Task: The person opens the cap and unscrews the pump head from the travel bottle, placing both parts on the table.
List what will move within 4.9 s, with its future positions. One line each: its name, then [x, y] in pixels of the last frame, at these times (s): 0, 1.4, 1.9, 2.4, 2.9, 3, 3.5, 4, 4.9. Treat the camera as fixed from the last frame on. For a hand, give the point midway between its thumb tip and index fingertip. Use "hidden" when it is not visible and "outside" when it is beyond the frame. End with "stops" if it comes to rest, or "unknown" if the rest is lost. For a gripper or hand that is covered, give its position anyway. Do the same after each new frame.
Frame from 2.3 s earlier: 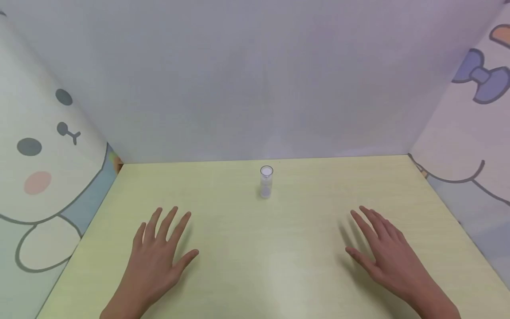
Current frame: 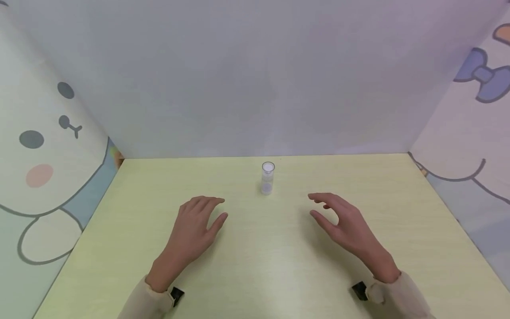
left hand: [224, 212] [239, 194] [247, 188] [253, 185] [259, 184] [260, 184] [263, 184] [264, 184] [267, 187]
right hand: [314, 208] [294, 190] [287, 185] [281, 179] [275, 177] [273, 176] [271, 174] [271, 173] [275, 178]

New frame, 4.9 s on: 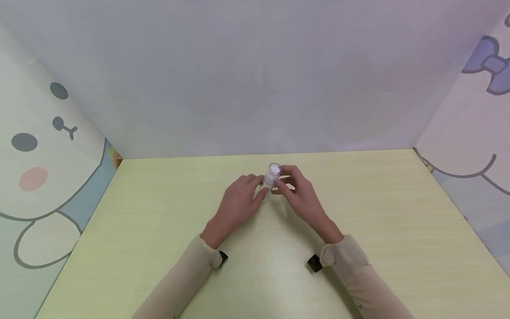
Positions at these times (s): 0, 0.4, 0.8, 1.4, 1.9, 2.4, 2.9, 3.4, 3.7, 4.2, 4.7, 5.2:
clear travel bottle body: [265, 188] [266, 192] [265, 198] [267, 204] [265, 206] [265, 207] [268, 206] [270, 208] stops
white pump head: [273, 174] [277, 179] [279, 185] [285, 190] [288, 199] [287, 200] [291, 196] stops
clear plastic cap: [273, 172] [279, 177] [282, 183] [287, 188] [290, 198] [290, 199] [293, 195] [292, 190] [293, 191] [295, 190] [302, 185] [312, 178]
left hand: [266, 186] [270, 190] [271, 196] [273, 204] [271, 207] [271, 207] [273, 206] [278, 208] stops
right hand: [275, 177] [279, 182] [281, 186] [288, 191] [281, 203] [280, 205] [286, 199] [293, 189] [294, 188] [296, 188] [300, 185] [313, 178]

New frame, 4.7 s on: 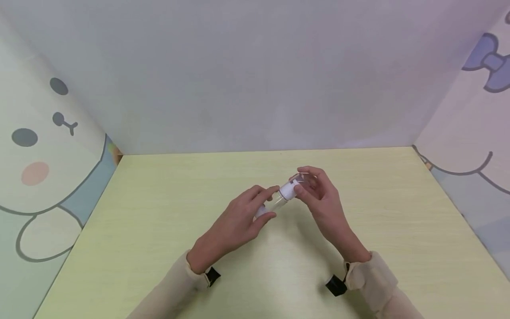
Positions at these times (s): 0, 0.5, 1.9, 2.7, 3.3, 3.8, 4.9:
clear plastic cap: [300, 181] [311, 174] [317, 182] [313, 188] stops
right hand: [298, 181] [311, 174] [314, 181] [313, 188] [314, 185] [314, 178] [293, 188]

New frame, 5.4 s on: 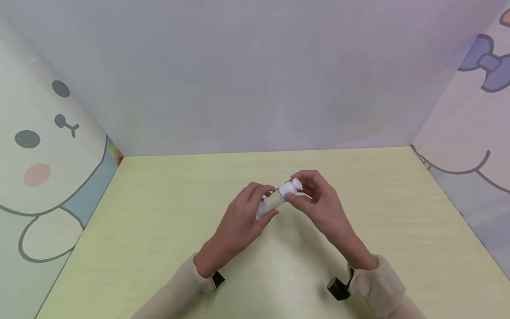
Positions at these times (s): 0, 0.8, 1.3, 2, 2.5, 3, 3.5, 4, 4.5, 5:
clear travel bottle body: [269, 203] [269, 208] [272, 215] [270, 227] [271, 234] stops
white pump head: [291, 188] [287, 199] [286, 207] [283, 218] [283, 222] [283, 226] stops
left hand: [276, 204] [280, 212] [286, 220] [283, 232] [284, 239] stops
right hand: [290, 189] [286, 202] [283, 213] [280, 225] [288, 227] [284, 231] [282, 232] [288, 232] [286, 231] [286, 228]

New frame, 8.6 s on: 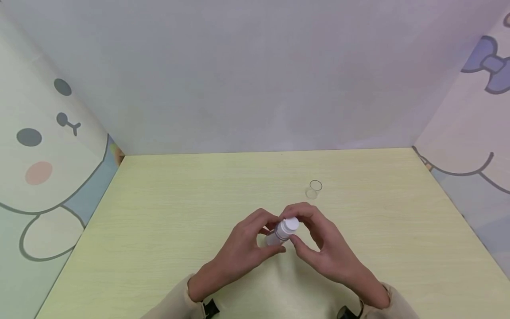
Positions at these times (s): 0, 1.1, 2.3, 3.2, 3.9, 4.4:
white pump head: [288, 227] [290, 227] [291, 225] [286, 225] [292, 218] [292, 201]
right hand: [288, 231] [290, 234] [293, 233] [285, 230] [289, 222] [289, 204]

